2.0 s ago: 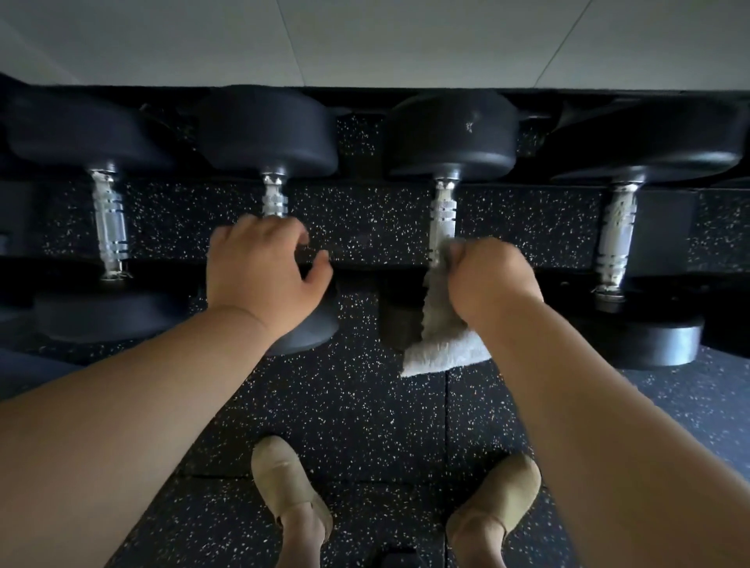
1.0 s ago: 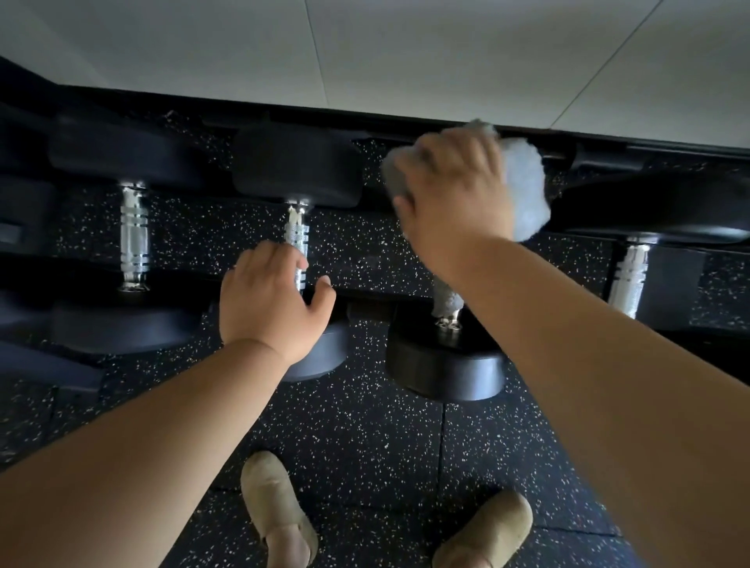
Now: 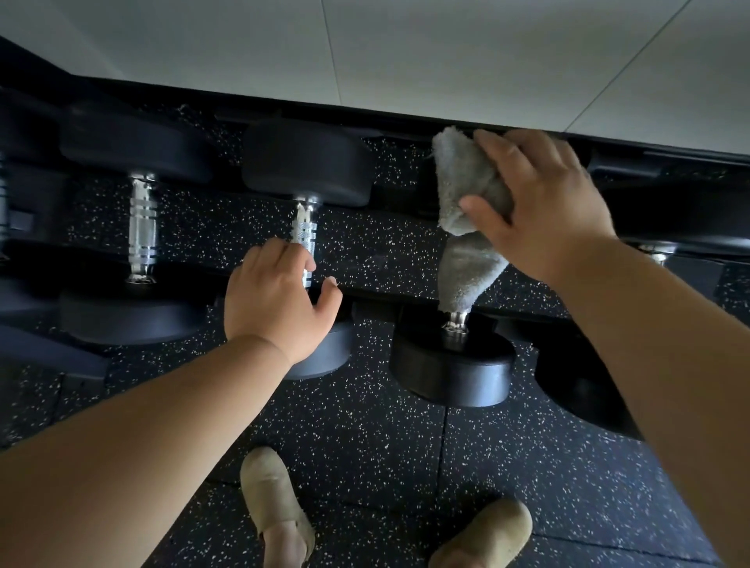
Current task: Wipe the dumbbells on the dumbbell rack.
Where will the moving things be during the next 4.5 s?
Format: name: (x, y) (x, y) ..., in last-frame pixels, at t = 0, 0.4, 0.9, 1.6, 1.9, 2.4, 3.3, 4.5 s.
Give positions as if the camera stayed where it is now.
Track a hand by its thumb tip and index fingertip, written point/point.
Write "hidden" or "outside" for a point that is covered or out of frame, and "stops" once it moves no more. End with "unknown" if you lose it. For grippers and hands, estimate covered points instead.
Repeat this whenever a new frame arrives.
gray cleaning cloth: (475, 211) (470, 209) (470, 201) (497, 200) (490, 203) (490, 196) (440, 174) (254, 152)
left hand: (323, 280)/(304, 275) (325, 279)/(305, 275) (328, 283)/(308, 278) (327, 282)/(309, 277) (326, 283)/(308, 278) (326, 283)/(309, 278) (325, 281)/(308, 278) (155, 265)/(144, 271)
right hand: (461, 193)/(484, 132) (407, 199)/(425, 163) (413, 183)/(436, 161) (513, 180)/(552, 165) (529, 127)/(518, 146) (519, 134)/(522, 168) (395, 145)/(426, 153) (230, 165)/(261, 110)

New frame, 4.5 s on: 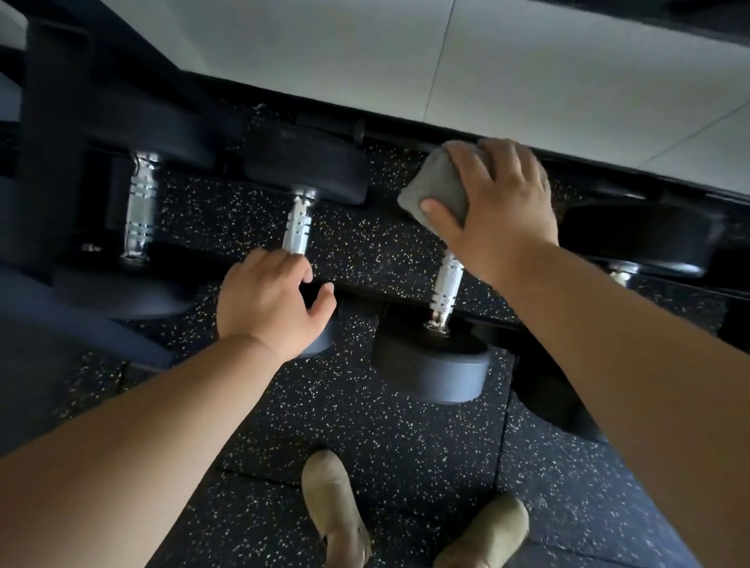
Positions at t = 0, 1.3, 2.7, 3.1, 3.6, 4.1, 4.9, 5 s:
gray cleaning cloth: (449, 187) (453, 197) (482, 187) (436, 200) (460, 200) (435, 289) (428, 292) (427, 281)
right hand: (430, 199)/(458, 147) (458, 189)/(497, 151) (402, 187)/(410, 167) (407, 203)/(433, 163) (442, 261)/(419, 220) (421, 323)/(416, 308) (448, 278)/(488, 266) (450, 254)/(471, 260)

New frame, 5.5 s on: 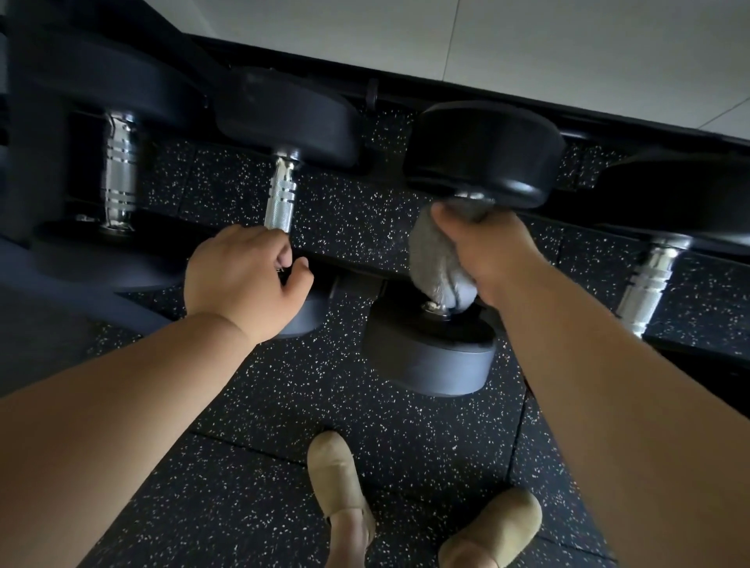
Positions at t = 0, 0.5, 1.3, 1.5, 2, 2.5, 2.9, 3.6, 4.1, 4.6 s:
gray cleaning cloth: (443, 255) (431, 282) (434, 337) (433, 338) (417, 355) (458, 325) (447, 343) (420, 351) (375, 326) (370, 331)
left hand: (297, 258)/(281, 270) (300, 259)/(282, 273) (302, 256)/(280, 271) (306, 261)/(284, 276) (304, 263)/(287, 276) (304, 261)/(290, 275) (306, 261)/(291, 271) (305, 263)/(289, 275) (304, 259)/(289, 271) (239, 269)/(238, 261)
right hand: (424, 201)/(441, 227) (429, 272)/(440, 280) (358, 353)/(423, 319) (396, 342)/(458, 311) (368, 365)/(460, 354) (490, 331)/(523, 326) (473, 321)/(442, 330) (403, 339)/(450, 315) (352, 315)/(384, 316) (351, 314)/(391, 320)

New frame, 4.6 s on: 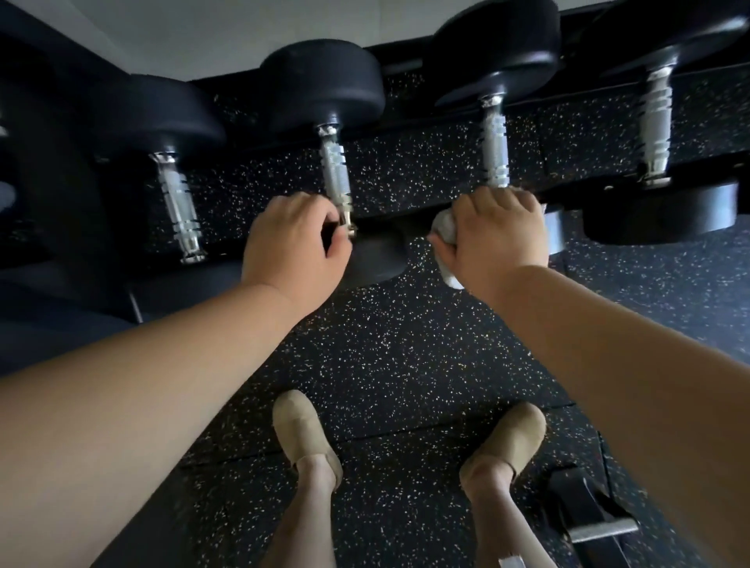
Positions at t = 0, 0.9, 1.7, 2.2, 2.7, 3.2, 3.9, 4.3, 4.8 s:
gray cleaning cloth: (459, 240) (336, 247) (336, 258) (370, 245) (357, 244) (378, 243) (390, 231) (371, 236) (365, 202)
left hand: (339, 227)/(331, 225) (234, 236)/(220, 249) (231, 241)/(218, 253) stops
right hand: (440, 232)/(471, 226) (337, 221)/(324, 259) (281, 237)/(303, 246) (374, 217)/(380, 242) (350, 214)/(361, 235) (373, 200)/(381, 234) (400, 208)/(391, 222) (359, 236)/(388, 241) (379, 167)/(378, 203)

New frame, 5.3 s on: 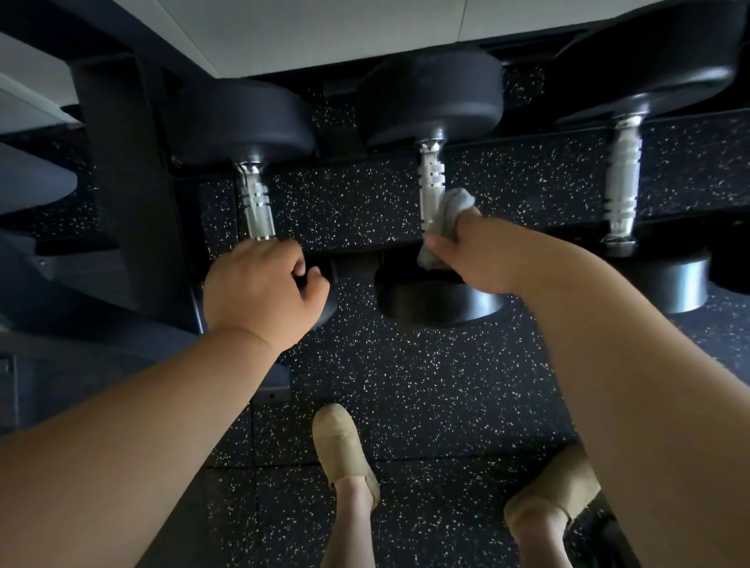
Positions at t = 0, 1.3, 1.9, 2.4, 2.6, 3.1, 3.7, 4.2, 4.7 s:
gray cleaning cloth: (448, 225) (492, 82) (483, 50) (388, 102) (451, 65) (395, 94) (429, 90) (465, 96) (424, 76)
right hand: (427, 238)/(451, 246) (475, 124)/(478, 93) (495, 71)/outside (369, 86)/(390, 52) (471, 39)/(471, 53) (339, 93)/(353, 100) (431, 29)/(439, 16) (487, 63)/(489, 28) (422, 16)/(446, 28)

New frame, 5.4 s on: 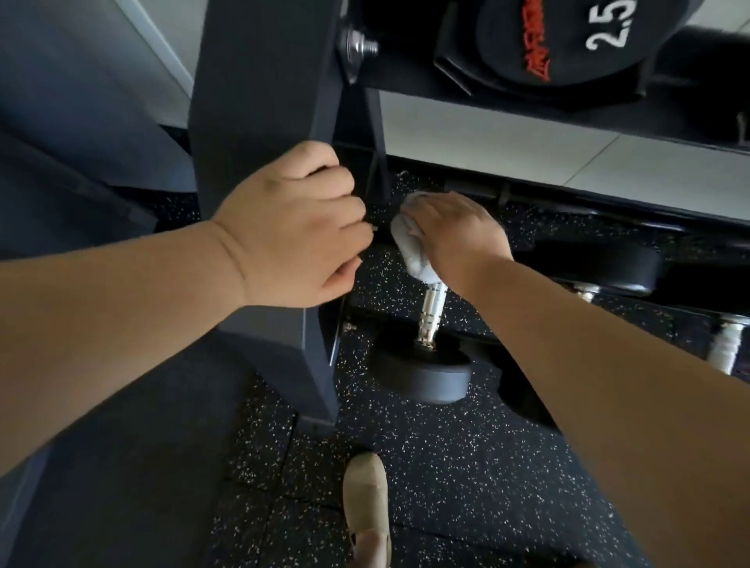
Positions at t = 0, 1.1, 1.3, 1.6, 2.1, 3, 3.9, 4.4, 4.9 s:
gray cleaning cloth: (415, 237) (464, 233) (463, 238) (489, 258) (490, 259) (455, 232) (425, 235) (432, 294) (430, 312)
right hand: (407, 237)/(408, 230) (422, 213)/(441, 193) (455, 219)/(477, 203) (529, 239)/(518, 244) (509, 231)/(489, 234) (409, 229)/(413, 200) (443, 232)/(444, 213) (442, 288)/(467, 268) (419, 322)/(437, 325)

